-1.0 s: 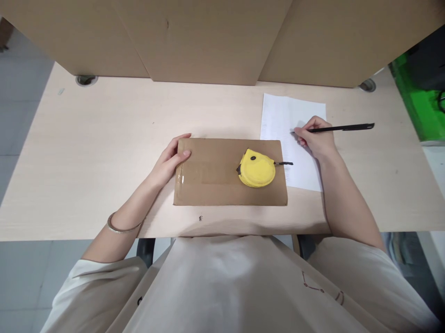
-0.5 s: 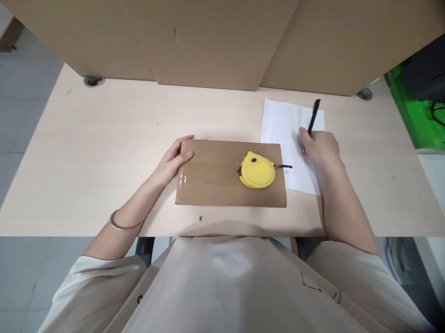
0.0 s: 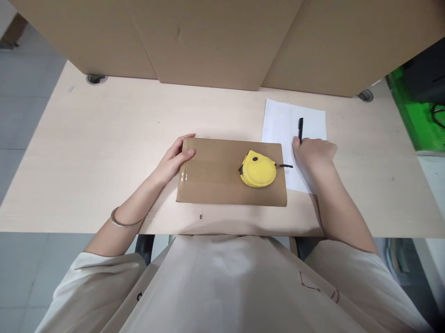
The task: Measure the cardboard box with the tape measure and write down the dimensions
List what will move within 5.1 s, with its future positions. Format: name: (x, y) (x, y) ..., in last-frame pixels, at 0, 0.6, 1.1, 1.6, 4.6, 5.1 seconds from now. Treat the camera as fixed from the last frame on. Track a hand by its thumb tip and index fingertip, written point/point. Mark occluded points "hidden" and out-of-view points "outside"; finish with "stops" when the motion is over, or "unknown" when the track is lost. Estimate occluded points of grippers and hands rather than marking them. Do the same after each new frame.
small brown cardboard box: (232, 172) (232, 172) (233, 172) (219, 153) hidden (203, 166)
yellow tape measure: (258, 169) (258, 170) (291, 161) (324, 109) (231, 65) (276, 88)
black pen: (300, 137) (304, 149) stops
left hand: (195, 150)/(195, 136) (195, 145)/(196, 136) (187, 146)/(186, 143) (157, 169)/(159, 110) unknown
right hand: (296, 140)/(301, 150) (245, 183)/(253, 157) (279, 164)/(290, 166) (319, 96)/(293, 105) (216, 39)/(228, 61) (268, 64)/(265, 94)

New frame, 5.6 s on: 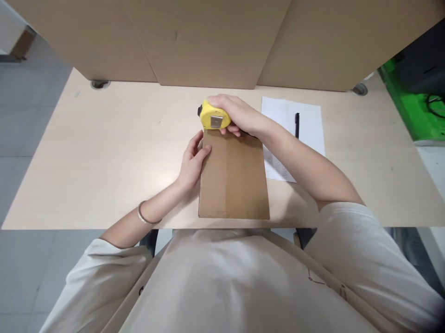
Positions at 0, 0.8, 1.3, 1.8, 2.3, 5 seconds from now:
yellow tape measure: (215, 115) (230, 117) (282, 120) (280, 123) (229, 115) (204, 127)
left hand: (212, 141)/(206, 129) (210, 122)/(207, 121) (211, 125)/(208, 122) (211, 126)/(208, 122) (210, 123)/(210, 121) (187, 126)/(198, 135)
right hand: (196, 99)/(209, 118) (212, 105)/(228, 117) (269, 107)/(276, 125) (272, 110)/(278, 127) (217, 106)/(229, 117) (183, 119)/(204, 126)

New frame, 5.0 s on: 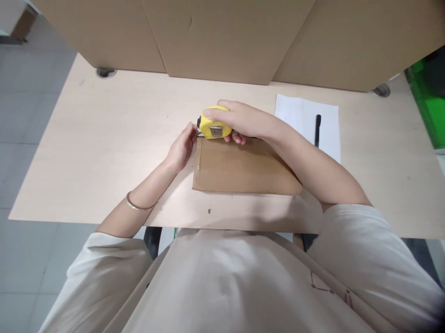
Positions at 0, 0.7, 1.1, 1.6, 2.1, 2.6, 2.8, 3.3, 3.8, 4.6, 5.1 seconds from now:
yellow tape measure: (215, 124) (327, 129) (319, 133) (299, 138) (232, 144) stops
black pen: (317, 132) (317, 132) (317, 132) (317, 132) (317, 132) (317, 132) (320, 132) (353, 137) (351, 132) (350, 136) (356, 127)
left hand: (198, 122)/(207, 132) (203, 126)/(203, 131) (202, 126)/(202, 131) (201, 126)/(205, 130) (193, 134)/(205, 129) (205, 152)/(204, 130) stops
right hand: (194, 115)/(216, 123) (314, 118)/(315, 135) (308, 122)/(307, 137) (285, 140)/(288, 135) (224, 159)/(214, 133) (307, 122)/(328, 133) (307, 141)/(321, 148) (301, 132)/(321, 134) (302, 136)/(321, 135) (298, 137)/(319, 138) (310, 131)/(325, 140)

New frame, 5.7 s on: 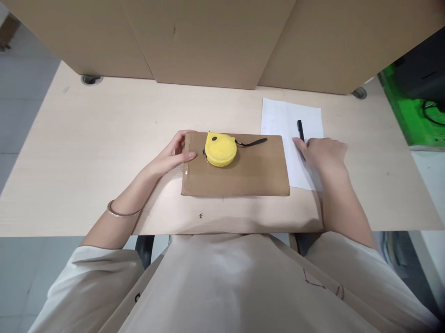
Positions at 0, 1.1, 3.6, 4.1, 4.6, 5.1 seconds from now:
yellow tape measure: (221, 150) (317, 147) (284, 80) (288, 81) (283, 85) (254, 76)
left hand: (195, 156)/(195, 135) (187, 141)/(195, 137) (230, 85)/(230, 95) (228, 80)/(224, 101) (227, 80)/(231, 96) (225, 80)/(243, 91)
right hand: (299, 137)/(305, 148) (321, 130)/(308, 136) (260, 56)/(268, 80) (271, 60)/(270, 84) (263, 68)/(265, 91) (229, 67)/(248, 82)

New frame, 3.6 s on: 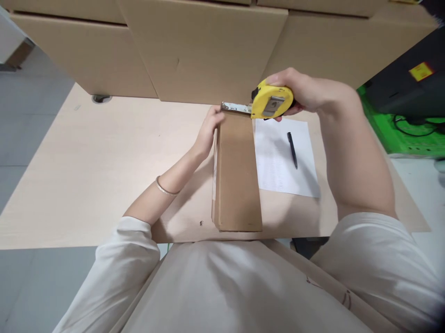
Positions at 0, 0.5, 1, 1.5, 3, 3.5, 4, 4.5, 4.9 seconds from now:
small brown cardboard box: (237, 171) (237, 172) (236, 171) (237, 171) (224, 176) (228, 180) stops
yellow tape measure: (272, 101) (275, 101) (271, 104) (245, 98) (253, 137) (214, 128) (217, 127) (228, 129) (273, 135)
left hand: (227, 104)/(227, 112) (224, 100)/(221, 117) (224, 100)/(227, 112) (223, 101)/(238, 109) (206, 169)/(206, 151) (208, 159)/(197, 142) (212, 143)/(208, 133) (208, 131)/(208, 133) (209, 130)/(207, 136)
right hand: (251, 83)/(259, 100) (260, 85)/(261, 103) (254, 91)/(257, 109) (226, 92)/(242, 103) (249, 123)/(247, 138) (195, 114)/(214, 125) (201, 120)/(214, 123) (214, 121)/(225, 125) (262, 125)/(269, 129)

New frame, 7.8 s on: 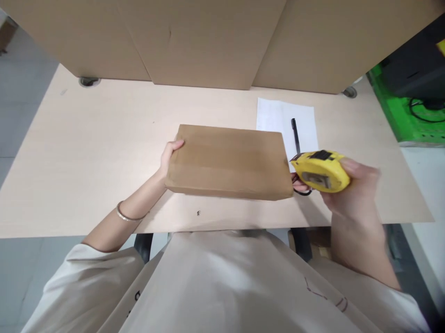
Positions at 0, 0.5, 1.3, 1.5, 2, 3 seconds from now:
yellow tape measure: (321, 171) (265, 137) (182, 127) (177, 133) (193, 131) (295, 136)
right hand: (321, 157)/(311, 166) (252, 131)/(256, 133) (154, 106)/(184, 120) (150, 122)/(184, 125) (167, 119)/(195, 126) (287, 123)/(289, 132)

